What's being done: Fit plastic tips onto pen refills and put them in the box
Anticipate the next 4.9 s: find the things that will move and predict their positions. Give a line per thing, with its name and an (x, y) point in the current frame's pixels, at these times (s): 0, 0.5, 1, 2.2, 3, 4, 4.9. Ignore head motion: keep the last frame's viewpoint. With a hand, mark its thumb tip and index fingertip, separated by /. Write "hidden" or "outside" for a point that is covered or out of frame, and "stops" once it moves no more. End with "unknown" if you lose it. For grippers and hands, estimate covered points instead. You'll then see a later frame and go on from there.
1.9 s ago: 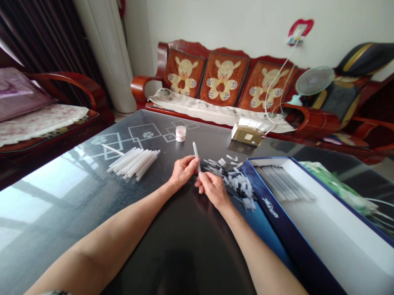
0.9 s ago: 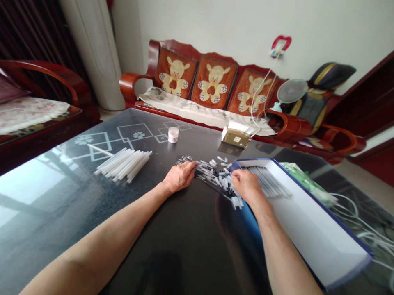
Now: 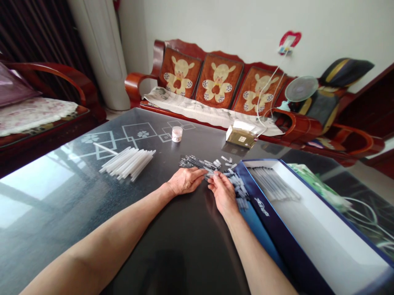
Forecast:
translucent white pen barrel: hidden (202, 177) (202, 177) (256, 167) hidden hidden hidden
clear plastic pen cap: (211, 175) (207, 178) (206, 178) (241, 159) hidden hidden hidden
left hand: (203, 177)/(207, 172) (203, 180)/(199, 183) (204, 180)/(198, 183) (202, 174)/(208, 161) (194, 166)/(198, 163) (191, 164)/(195, 161) (156, 167)/(154, 156)
right hand: (214, 175)/(215, 173) (209, 177)/(210, 176) (208, 177)/(209, 177) (270, 174)/(268, 174) (236, 185)/(232, 187) (220, 188)/(218, 191) (217, 187)/(216, 190)

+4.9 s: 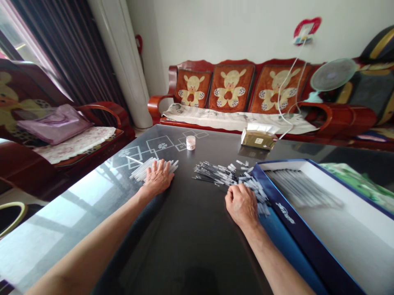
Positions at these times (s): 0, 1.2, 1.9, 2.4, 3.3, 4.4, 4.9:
translucent white pen barrel: hidden (181, 173) (181, 173) (180, 170) (203, 171) hidden hidden
left hand: (173, 174)/(171, 164) (179, 178)/(177, 177) (177, 177)/(175, 174) (180, 175)/(177, 175) (201, 174)/(206, 166) (204, 177)/(213, 174) (216, 189)/(224, 183)
right hand: (231, 191)/(230, 194) (231, 191)/(230, 194) (230, 191)/(230, 194) (230, 191)/(230, 194) (230, 191)/(230, 193) (234, 188)/(229, 182) (230, 192)/(221, 178)

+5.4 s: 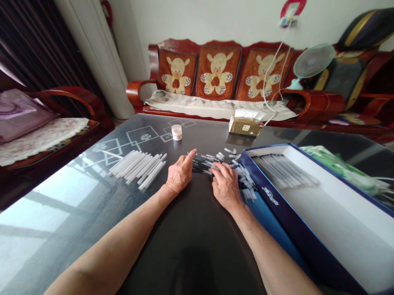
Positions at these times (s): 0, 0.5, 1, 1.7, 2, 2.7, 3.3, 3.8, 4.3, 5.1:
translucent white pen barrel: hidden (168, 177) (168, 176) (169, 177) (171, 175) (174, 171) stops
left hand: (190, 162)/(193, 150) (199, 167)/(197, 167) (198, 170)/(197, 172) (200, 170)/(199, 171) (198, 171)/(201, 169) (200, 172)/(203, 172) (200, 172)/(203, 173) stops
right hand: (216, 178)/(209, 171) (242, 169)/(235, 164) (230, 169)/(227, 168) (227, 162)/(227, 166) (216, 161)/(216, 160) (205, 171)/(204, 168) (204, 172)/(203, 170) (206, 167)/(203, 171) (206, 168)/(205, 173) (205, 167)/(205, 176)

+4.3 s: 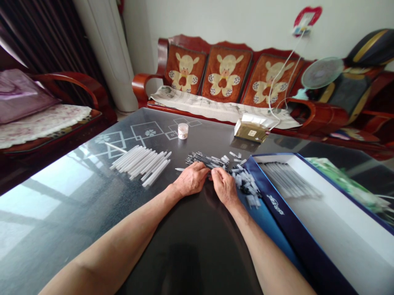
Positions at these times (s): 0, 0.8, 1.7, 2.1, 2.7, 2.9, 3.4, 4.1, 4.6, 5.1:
translucent white pen barrel: (180, 170) (181, 169) (208, 157) hidden hidden hidden hidden hidden (211, 177) (212, 179)
clear plastic pen cap: hidden hidden hidden hidden (244, 176) (245, 180) (241, 180) (224, 177) (218, 178) (216, 180)
left hand: (207, 175)/(208, 177) (207, 175)/(209, 178) (208, 167)/(210, 159) (205, 166)/(207, 157) (209, 170)/(207, 168) (209, 172)/(208, 169) (210, 172)/(209, 169) (212, 179)/(213, 175) (212, 180)/(212, 178) (211, 181)/(206, 184)
right hand: (213, 171)/(211, 175) (213, 170)/(211, 179) (202, 181)/(201, 182) (212, 180)/(206, 181) (250, 177)/(243, 174) (245, 181)/(242, 177) (240, 183)/(237, 175) (221, 179)/(224, 174) (217, 179)/(218, 175) (217, 181)/(214, 180)

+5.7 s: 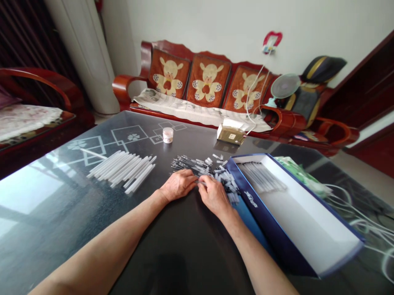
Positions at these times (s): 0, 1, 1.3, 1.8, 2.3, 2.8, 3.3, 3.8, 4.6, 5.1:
translucent white pen barrel: hidden hidden hidden hidden (154, 161) (181, 171) (188, 161) (184, 156) hidden hidden
left hand: (197, 183)/(198, 180) (177, 163)/(182, 158) (179, 166)/(184, 160) (153, 166)/(152, 167) (149, 164)/(152, 159) (182, 168)/(182, 160) (179, 165)/(180, 161) (175, 165)/(179, 159) (181, 162)/(179, 150) (177, 163)/(180, 159)
right hand: (200, 184)/(197, 183) (263, 174)/(265, 172) (213, 177)/(209, 176) (196, 183)/(191, 178) (193, 185)/(190, 179) (193, 184)/(193, 180) (197, 182)/(197, 183) (197, 184)/(196, 184) (202, 178)/(200, 179) (209, 177)/(202, 172)

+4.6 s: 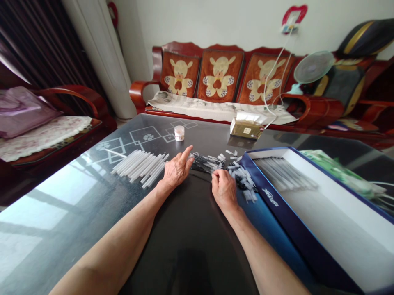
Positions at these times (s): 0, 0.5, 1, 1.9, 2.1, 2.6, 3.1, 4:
left hand: (192, 159)/(190, 147) (189, 160)/(192, 156) (205, 174)/(208, 168) (202, 171)/(208, 165) (202, 172)/(208, 165) (202, 172)/(209, 165) (206, 176)/(210, 172) (207, 178)/(207, 177)
right hand: (215, 175)/(212, 176) (222, 173)/(215, 168) (217, 172)/(216, 170) (236, 175)/(230, 173) (245, 176)/(242, 177) (237, 173)/(236, 175) (214, 175)/(214, 172) (209, 177)/(209, 176)

